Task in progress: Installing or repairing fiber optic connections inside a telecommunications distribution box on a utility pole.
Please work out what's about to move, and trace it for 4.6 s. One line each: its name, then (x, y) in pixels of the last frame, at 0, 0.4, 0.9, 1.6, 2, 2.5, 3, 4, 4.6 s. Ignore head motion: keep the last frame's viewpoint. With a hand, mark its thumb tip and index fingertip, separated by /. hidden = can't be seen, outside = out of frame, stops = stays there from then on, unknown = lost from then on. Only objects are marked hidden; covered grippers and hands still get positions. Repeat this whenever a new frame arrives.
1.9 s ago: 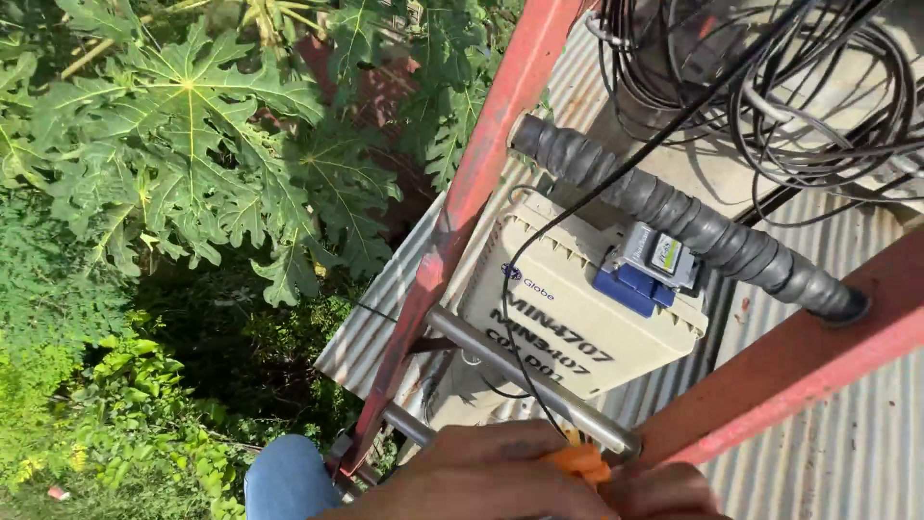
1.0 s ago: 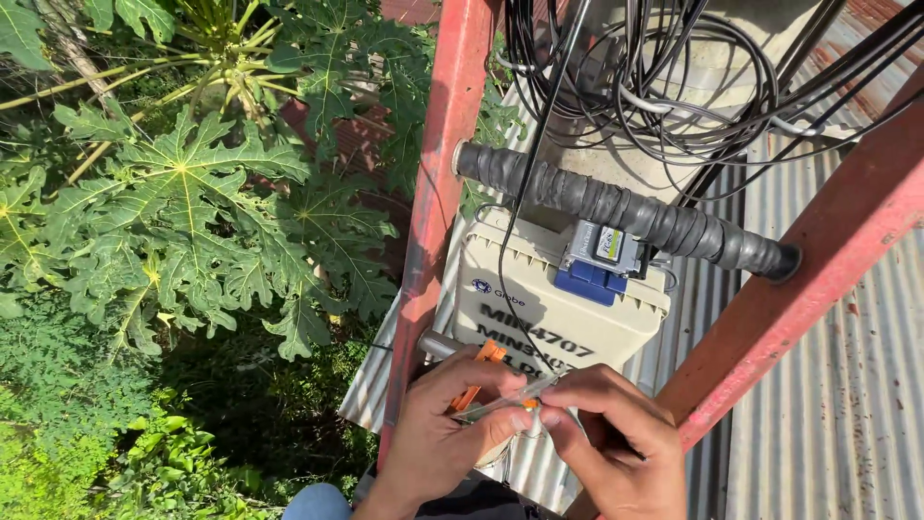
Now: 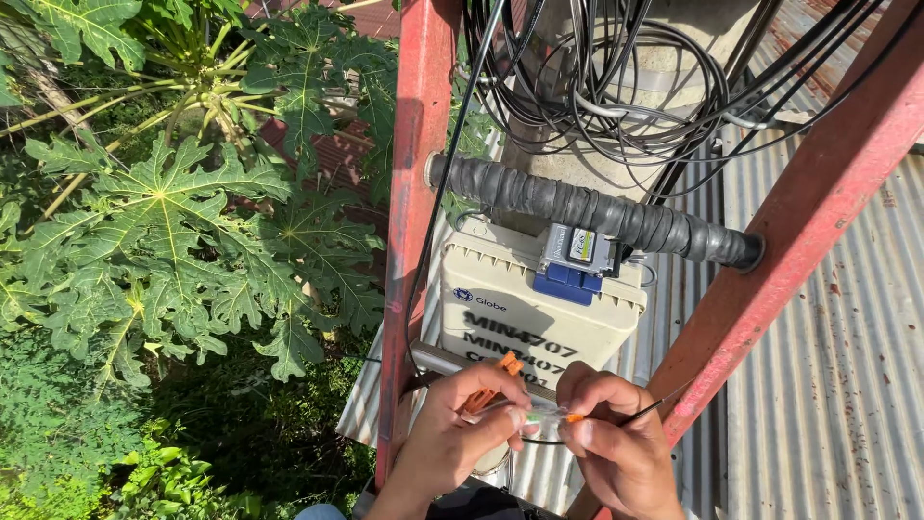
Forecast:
orange fiber holder: (492, 383) (496, 226) (503, 225) (439, 392) (402, 396) (386, 384) (418, 406) (419, 412) (426, 348)
clear packet with green fiber connector: (531, 417) (525, 340) (519, 259) (498, 258) stops
small orange connector cap: (573, 417) (520, 417) (517, 395) (478, 398) (448, 394) (412, 389) (454, 404) (470, 426) (467, 363)
black fiber drop cable: (413, 339) (498, 377) (492, 365) (442, 327) (433, 326) (522, 444) (541, 425) (629, 404) (637, 383)
left hand: (521, 419)/(526, 411) (498, 263)/(507, 238) (500, 275)/(524, 236) (465, 413)/(473, 388) (427, 415)/(431, 398) (405, 398)/(410, 377) (442, 412)/(452, 394) (458, 437)/(464, 411) (461, 364)/(467, 353)
right hand: (574, 435)/(575, 418) (519, 430)/(528, 415) (514, 410)/(524, 396) (478, 412)/(488, 394) (441, 444)/(445, 411) (540, 434)/(498, 431) (538, 438)/(545, 406) (487, 443)/(487, 423) (479, 385)/(475, 370)

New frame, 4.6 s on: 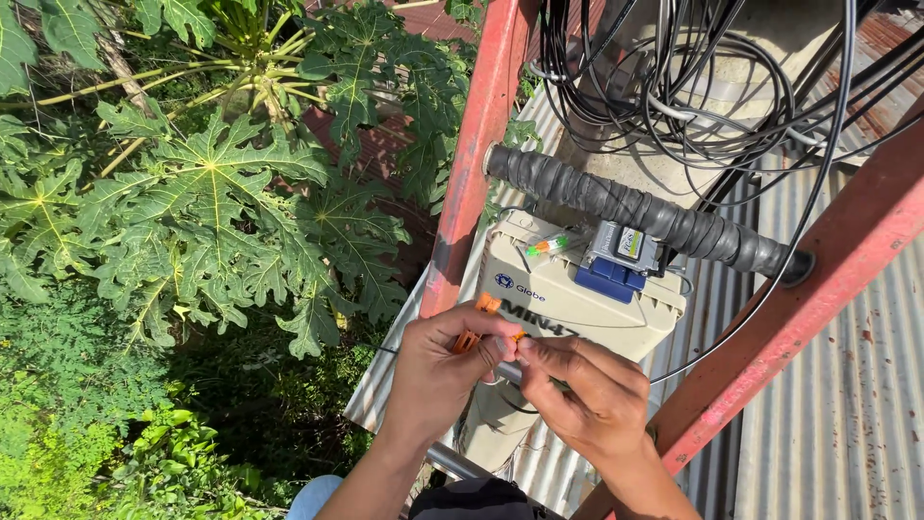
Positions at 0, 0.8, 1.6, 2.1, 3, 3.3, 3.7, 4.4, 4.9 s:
orange fiber holder: (476, 322) (465, 244) (536, 257) (545, 259) (520, 266) (526, 305) (524, 326) (524, 318) (518, 311)
small orange connector cap: (517, 338) (512, 254) (573, 306) (578, 310) (567, 284) (546, 289) (511, 297) (540, 357) (566, 291)
black fiber drop cable: (686, 367) (698, 388) (707, 341) (708, 313) (597, 229) (642, 239) (629, 257) (622, 272) (626, 257)
left hand: (508, 340)/(514, 331) (506, 263)/(514, 247) (556, 311)/(547, 314) (544, 298)/(549, 320) (542, 304)/(556, 305) (511, 272)/(551, 266) (513, 293)/(529, 286) (475, 261)/(519, 292) (494, 305)/(514, 288)
right hand: (528, 358)/(529, 342) (524, 290)/(521, 267) (566, 312)/(567, 301) (574, 326)/(575, 300) (529, 347)/(524, 321) (565, 319)/(558, 289) (543, 345)/(530, 311) (565, 341)/(567, 325) (571, 333)/(568, 308)

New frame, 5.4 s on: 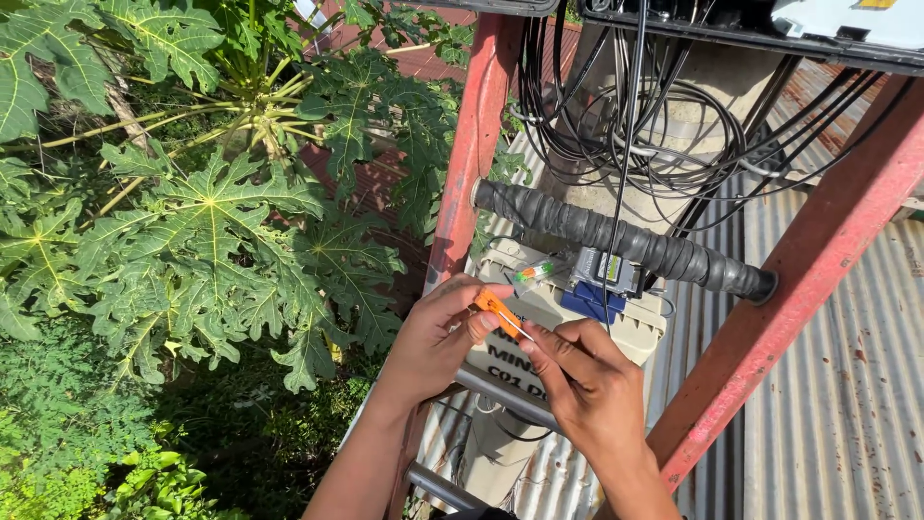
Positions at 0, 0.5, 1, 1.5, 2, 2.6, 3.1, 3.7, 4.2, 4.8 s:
blue and silver fiber cleaver: (603, 283) (603, 283) (603, 283) (603, 283) (639, 293) (669, 379) (560, 402) (515, 362) (527, 354) (558, 342)
orange fiber holder: (500, 312) (493, 309) (508, 321) (558, 329) (695, 337) (736, 365) (653, 298) (552, 336) (573, 328) (611, 323)
black fiber drop cable: (608, 274) (690, 397) (683, 411) (716, 413) (828, 439) (742, 300) (747, 284) (708, 325) (713, 346) (733, 339)
left hand: (496, 317)/(509, 292) (491, 314)/(501, 294) (512, 329)/(527, 323) (565, 338)/(577, 321) (655, 320)/(646, 272) (602, 396)/(589, 352) (572, 407)/(544, 325) (526, 355)/(507, 303) (530, 338)/(511, 300) (528, 322)/(514, 269)
right hand: (527, 348)/(531, 325) (513, 344)/(522, 317) (521, 343)/(529, 332) (565, 348)/(562, 338) (703, 343)/(685, 348) (790, 371)/(737, 351) (656, 310)/(642, 289) (539, 345)/(556, 263) (598, 356)/(595, 341) (605, 329)/(598, 320)

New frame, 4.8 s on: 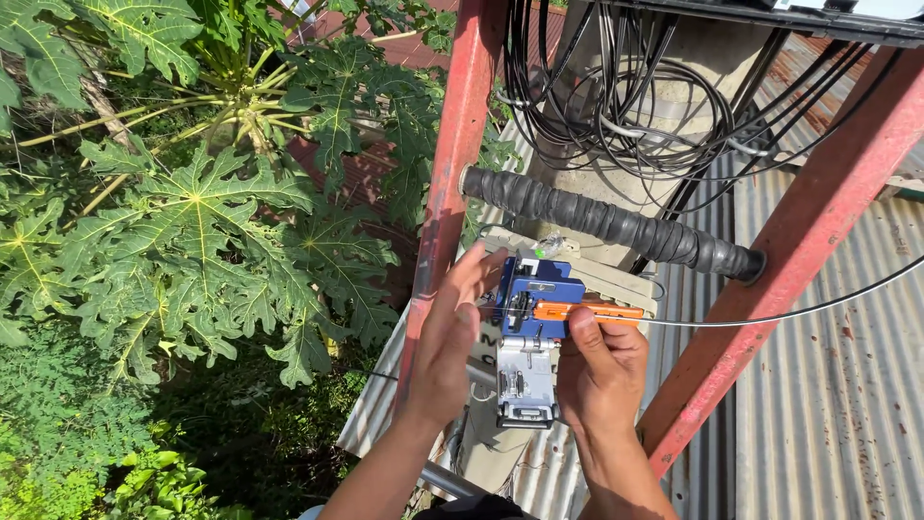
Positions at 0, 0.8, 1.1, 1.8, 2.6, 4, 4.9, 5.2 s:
blue and silver fiber cleaver: (531, 332) (553, 316) (582, 314) (609, 302) (458, 511) outside (494, 502) (442, 509)
orange fiber holder: (588, 312) (621, 329) (638, 315) (714, 338) (650, 485) (485, 388) stops
black fiber drop cable: (707, 324) (734, 344) (765, 344) (847, 386) (704, 429) (532, 350) stops
left hand: (501, 314)/(488, 261) (557, 321)/(561, 245) (591, 398)/(587, 357) (636, 273)/(584, 270) (497, 469)/(496, 471) (385, 506)/(383, 498) (455, 469)/(451, 475) (425, 459)/(423, 464)
right hand: (582, 318)/(575, 310) (590, 328)/(586, 320) (626, 314)/(615, 309) (700, 344)/(675, 326) (691, 511)/(691, 493) outside (500, 502)/(507, 488) outside

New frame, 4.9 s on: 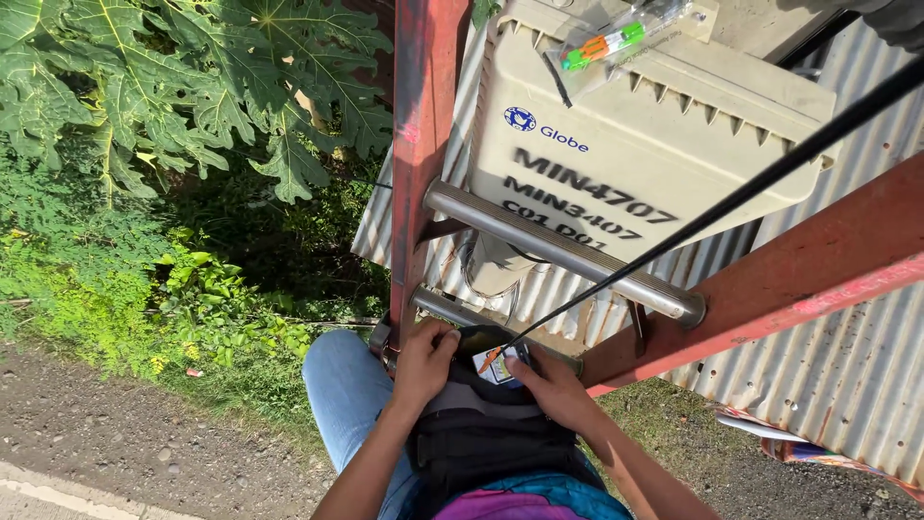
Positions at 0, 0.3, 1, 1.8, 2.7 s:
blue and silver fiber cleaver: (500, 364) (443, 369) (455, 375) hidden hidden
orange fiber holder: (491, 358) (491, 358) (491, 358) (466, 346) (490, 356)
black fiber drop cable: (592, 289) (592, 289) (592, 289) (559, 324) (653, 262)
left hand: (457, 335)/(453, 339) (421, 330)/(419, 335) (447, 354)/(440, 354) (490, 341)/(493, 321) (480, 353)/(476, 348)
right hand: (507, 368)/(515, 345) (460, 406)/(458, 397) (487, 343)/(500, 311) (510, 342)/(507, 325) (584, 278)/(591, 275)

